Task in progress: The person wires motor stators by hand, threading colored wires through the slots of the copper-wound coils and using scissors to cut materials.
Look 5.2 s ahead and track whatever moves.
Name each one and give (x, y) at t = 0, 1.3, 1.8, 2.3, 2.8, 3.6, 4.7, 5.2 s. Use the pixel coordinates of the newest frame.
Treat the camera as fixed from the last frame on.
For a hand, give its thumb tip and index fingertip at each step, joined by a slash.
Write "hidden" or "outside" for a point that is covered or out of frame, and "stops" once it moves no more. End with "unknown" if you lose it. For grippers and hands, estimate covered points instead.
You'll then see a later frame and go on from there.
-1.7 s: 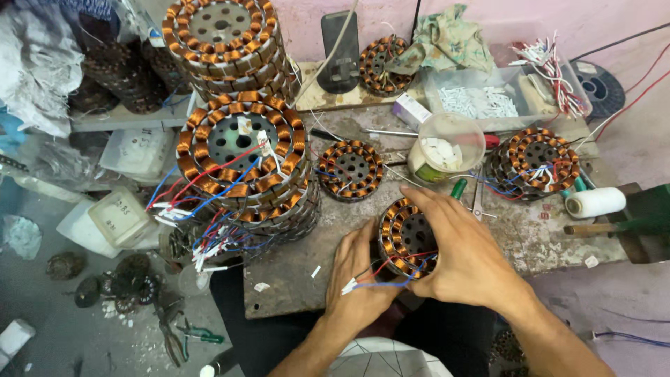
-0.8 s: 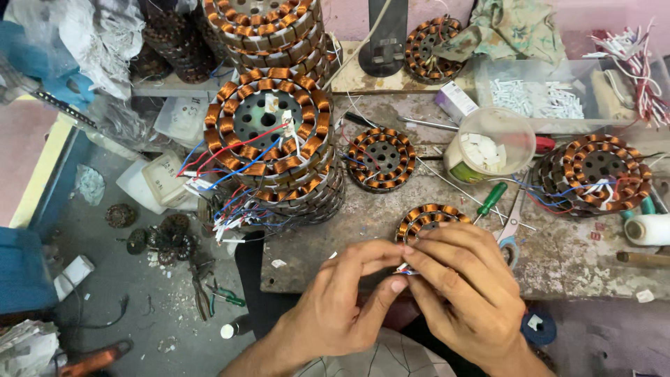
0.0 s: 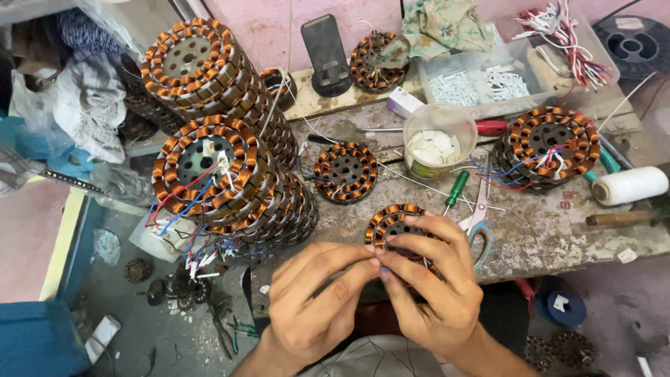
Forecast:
left hand: (367, 273)/(369, 261) (359, 251)/(358, 242) (361, 244)/(360, 235) (368, 242)/(368, 237) (350, 229)/(350, 222) (411, 263)/(415, 238) (411, 262)/(415, 253) (406, 262)/(418, 252)
right hand: (384, 270)/(385, 255) (413, 259)/(410, 255) (399, 276)/(403, 262) (402, 282)/(409, 269) (410, 287)/(420, 267) (432, 267)/(431, 247) (430, 265)/(431, 254) (425, 265)/(428, 253)

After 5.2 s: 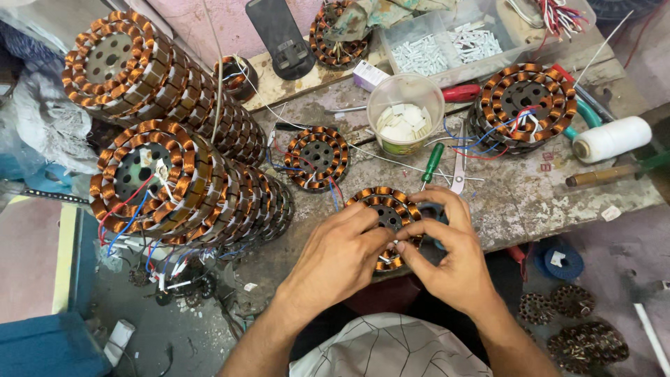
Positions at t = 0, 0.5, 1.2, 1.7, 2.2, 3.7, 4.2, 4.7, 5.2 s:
left hand: (377, 249)/(389, 238) (384, 245)/(378, 240) (373, 247)/(385, 239) (379, 248)/(392, 240) (377, 236)/(386, 225) (360, 251)/(372, 231) (364, 255)/(375, 242) (372, 255)/(372, 248) (372, 253)/(374, 245)

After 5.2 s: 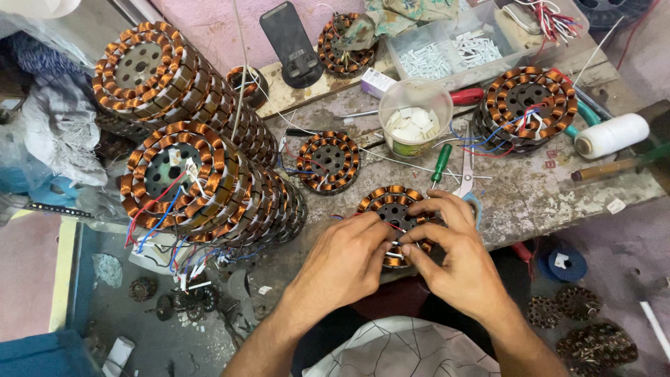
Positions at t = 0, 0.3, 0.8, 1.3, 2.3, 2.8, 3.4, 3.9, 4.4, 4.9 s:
small copper-wound stator with red and blue leads: (395, 225) (394, 226) (392, 224) (391, 223) (395, 224) (394, 227) (398, 223) (397, 223) (393, 222) (380, 241)
left hand: (383, 248)/(385, 241) (385, 247)/(385, 241) (385, 250)/(388, 242) (385, 248)/(390, 240) (383, 247)/(397, 243) (382, 267)/(386, 253) (379, 269)/(387, 262) (381, 269)/(385, 261) (386, 271)/(391, 261) (390, 271)/(392, 267)
right hand: (409, 254)/(407, 241) (408, 250)/(407, 242) (403, 250)/(406, 239) (406, 251)/(404, 243) (425, 244)/(436, 228) (410, 262)/(412, 254) (406, 263)/(407, 254) (407, 260)/(409, 252) (412, 258)/(418, 244) (395, 220)/(379, 184)

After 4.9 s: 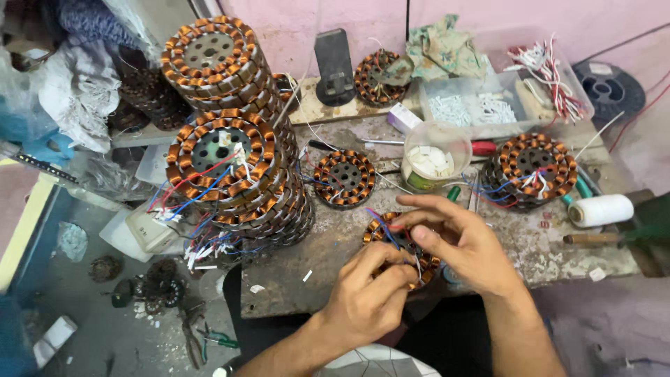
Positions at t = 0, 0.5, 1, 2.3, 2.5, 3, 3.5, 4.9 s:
small copper-wound stator with red and blue leads: (402, 250) (395, 252) (393, 253) (389, 253) (388, 252) (399, 256) (403, 253) (398, 248)
left hand: (406, 280)/(412, 276) (391, 278)/(389, 271) (393, 268)/(398, 241) (411, 260)/(411, 250) (407, 264)/(407, 253) (409, 245)/(411, 237) (418, 251)/(415, 236) (396, 326)/(395, 316)
right hand: (414, 236)/(402, 201) (433, 244)/(419, 225) (447, 239)/(433, 222) (453, 268)/(448, 251) (449, 268)/(451, 251) (440, 251)/(444, 228) (438, 252)/(434, 235) (431, 321)/(432, 315)

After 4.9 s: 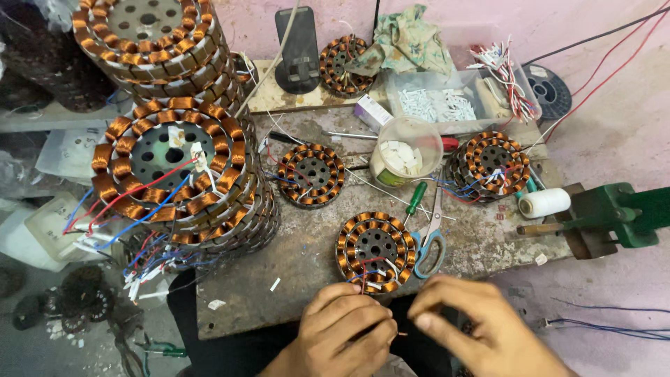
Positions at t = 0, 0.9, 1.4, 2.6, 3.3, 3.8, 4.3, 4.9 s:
small copper-wound stator with red and blue leads: (376, 251) (376, 251) (376, 251) (376, 251) (392, 251) (382, 243) (377, 246) (378, 248)
left hand: (387, 333)/(388, 324) (358, 283)/(359, 271) (382, 273)/(386, 262) (413, 278)/(409, 256) (414, 284)/(396, 253) (393, 272)/(391, 259) (384, 271)/(384, 260) (385, 269)/(386, 261)
right hand: (420, 323)/(420, 316) (507, 216)/(519, 213) (410, 290)/(429, 286) (434, 268)/(437, 257) (433, 236)/(430, 224) (434, 264)/(430, 245) (422, 272)/(415, 237) (414, 261)/(410, 254)

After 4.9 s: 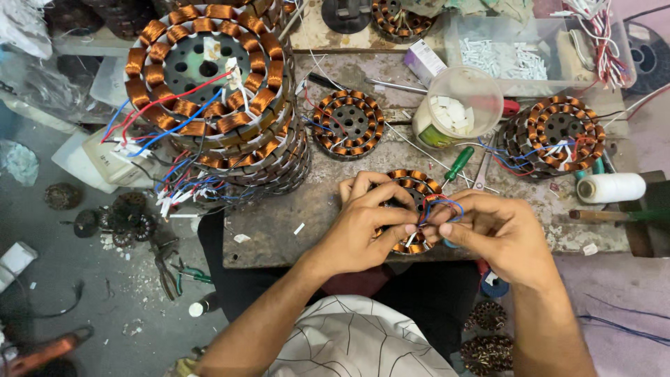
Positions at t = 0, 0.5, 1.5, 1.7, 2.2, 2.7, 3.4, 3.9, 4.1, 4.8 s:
small copper-wound stator with red and blue leads: (407, 210) (407, 210) (405, 210) (406, 209) (409, 210) (419, 211) stops
left hand: (412, 233)/(414, 225) (413, 234)/(409, 224) (409, 231)/(406, 221) (412, 231)/(409, 223) (417, 229)/(410, 219) (422, 233)/(422, 219) (421, 230)/(426, 217) (423, 232)/(428, 219) stops
right hand: (445, 230)/(441, 222) (441, 223)/(441, 208) (442, 233)/(439, 220) (435, 217)/(435, 205) (428, 233)/(431, 216) (438, 260)/(455, 245) (447, 313)/(460, 273) (438, 277)/(446, 264) (445, 287)/(454, 277) (440, 276)/(456, 267)

